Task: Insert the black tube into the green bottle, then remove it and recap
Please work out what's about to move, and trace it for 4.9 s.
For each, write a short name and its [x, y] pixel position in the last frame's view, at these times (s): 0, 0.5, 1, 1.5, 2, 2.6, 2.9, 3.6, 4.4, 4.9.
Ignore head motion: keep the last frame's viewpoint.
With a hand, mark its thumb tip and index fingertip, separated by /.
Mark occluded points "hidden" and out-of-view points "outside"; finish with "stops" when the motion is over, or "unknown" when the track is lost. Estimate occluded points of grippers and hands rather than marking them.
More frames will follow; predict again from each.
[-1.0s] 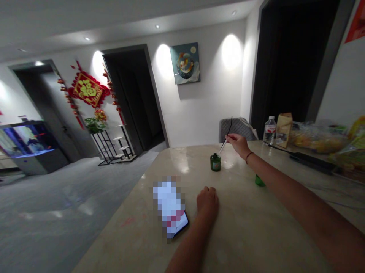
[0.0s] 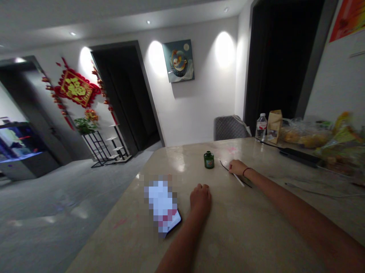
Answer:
small green glass bottle: [209, 161] [209, 161] [209, 161] [209, 161] [209, 161] [209, 166] [211, 174] [213, 186] stops
shiny green bottle cap: [251, 176] [251, 176] [230, 157] [210, 148] [209, 151] [209, 154] [211, 161] [212, 171] stops
short white stick: [239, 180] [232, 182] stops
left hand: [208, 191]/[208, 189] [208, 191]/[208, 189] [208, 191]/[208, 189] [208, 193]/[209, 189] [208, 193]/[209, 191] [208, 193]/[209, 190] [210, 191]/[208, 187] [218, 195]/[208, 187] stops
right hand: [231, 172]/[230, 172] [236, 168]/[238, 166] [228, 157]/[232, 158] [209, 150]/[211, 143] [208, 154]/[207, 148] [209, 157]/[207, 153] [211, 165]/[208, 159] [209, 178]/[211, 171] [216, 158]/[214, 163] [213, 172]/[211, 158]

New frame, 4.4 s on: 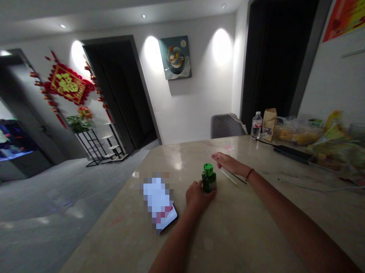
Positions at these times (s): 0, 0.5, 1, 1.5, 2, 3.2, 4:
small green glass bottle: [209, 183] [209, 183] [209, 183] [213, 174] [210, 173] stops
shiny green bottle cap: [208, 169] [208, 168] [208, 169] [213, 161] [209, 160] stops
left hand: [214, 192]/[204, 183] [214, 192]/[204, 184] [213, 192]/[204, 184] [208, 189]/[204, 184] [207, 188]/[204, 185] [205, 190]/[203, 194] [199, 174]/[206, 189]
right hand: [212, 156]/[210, 161] [209, 170]/[207, 156] [209, 176]/[207, 166] [209, 165]/[214, 159] [213, 163]/[214, 159] [228, 181]/[236, 182] [226, 175]/[237, 193]

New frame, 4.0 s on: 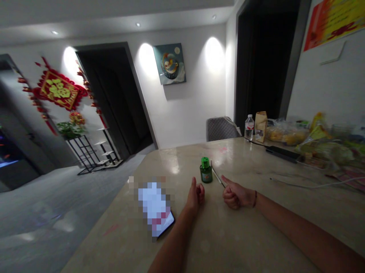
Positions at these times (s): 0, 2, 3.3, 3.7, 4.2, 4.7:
small green glass bottle: [206, 174] hidden [207, 188] stops
shiny green bottle cap: [205, 162] [207, 177] [210, 177] stops
right hand: [222, 177]/[233, 195] [202, 185]/[208, 176] [203, 176]/[210, 175] [213, 189]/[201, 167] [210, 184]/[206, 171] [212, 186]/[206, 169]

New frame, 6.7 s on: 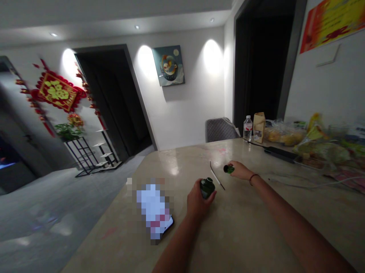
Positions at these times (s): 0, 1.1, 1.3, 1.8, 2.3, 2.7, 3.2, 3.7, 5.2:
shiny green bottle cap: [229, 168] hidden hidden hidden [234, 182] stops
thin bent black tube: [217, 177] [217, 177] [217, 177] [217, 177] [217, 177] [217, 177] [217, 177] [217, 177] [204, 173]
short white stick: [217, 177] [217, 177] [217, 177] [218, 179] [214, 159] [212, 166] [211, 170] [210, 174] hidden
left hand: [214, 193]/[203, 180] [212, 191]/[202, 180] [213, 191]/[202, 181] [214, 197]/[207, 186] stops
right hand: [232, 174]/[227, 168] [216, 179]/[222, 179] [216, 178]/[223, 178] [219, 179]/[221, 178] [217, 153]/[216, 151] [212, 159]/[210, 155] [211, 164]/[208, 162] [210, 172]/[208, 174] [218, 179]/[220, 180]

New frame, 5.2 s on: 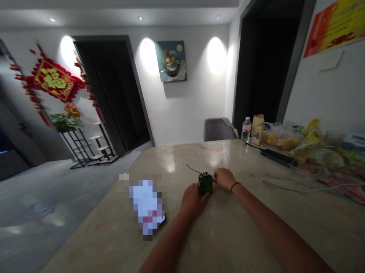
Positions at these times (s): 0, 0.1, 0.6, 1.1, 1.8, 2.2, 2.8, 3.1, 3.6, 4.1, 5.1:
thin bent black tube: [200, 172] [202, 168] [212, 145] [210, 147] [207, 156] [208, 156] [204, 156] [204, 158] [203, 160] [201, 159] [195, 157]
left hand: [207, 194]/[202, 187] [207, 195]/[203, 188] [209, 195]/[203, 188] [209, 195]/[203, 188] [209, 195]/[203, 188] [209, 195]/[203, 189] [209, 195]/[203, 188] [209, 195]/[203, 188] [209, 197]/[204, 188] [208, 197]/[203, 185] [196, 194]/[197, 179]
right hand: [213, 179]/[215, 179] [213, 175]/[214, 177] [209, 163]/[210, 162] [207, 168]/[208, 167] [206, 166]/[206, 169] [207, 166]/[207, 169] [206, 168]/[206, 171] [207, 169]/[208, 173] [206, 184]/[202, 172] [203, 190]/[204, 176] [200, 187]/[204, 174]

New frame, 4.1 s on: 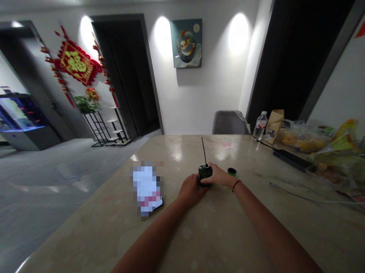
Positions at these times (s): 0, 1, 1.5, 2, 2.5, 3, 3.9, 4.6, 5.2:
small green glass bottle: [205, 175] [204, 170] [204, 170] [203, 171] [201, 170] [200, 161] [200, 154] stops
thin bent black tube: [204, 152] [198, 149] [197, 151] [196, 151] [195, 150] [196, 143] [196, 138] stops
left hand: [206, 189]/[202, 177] [194, 185]/[198, 170] [195, 185]/[199, 171] [195, 184]/[198, 170] [198, 182]/[196, 172] unknown
right hand: [202, 182]/[205, 169] [200, 178]/[206, 166] [200, 178]/[207, 164] [202, 180]/[204, 169] [201, 181]/[204, 168] [200, 171]/[203, 162] [200, 163]/[202, 156] [200, 163]/[207, 150] [215, 176]/[208, 159]

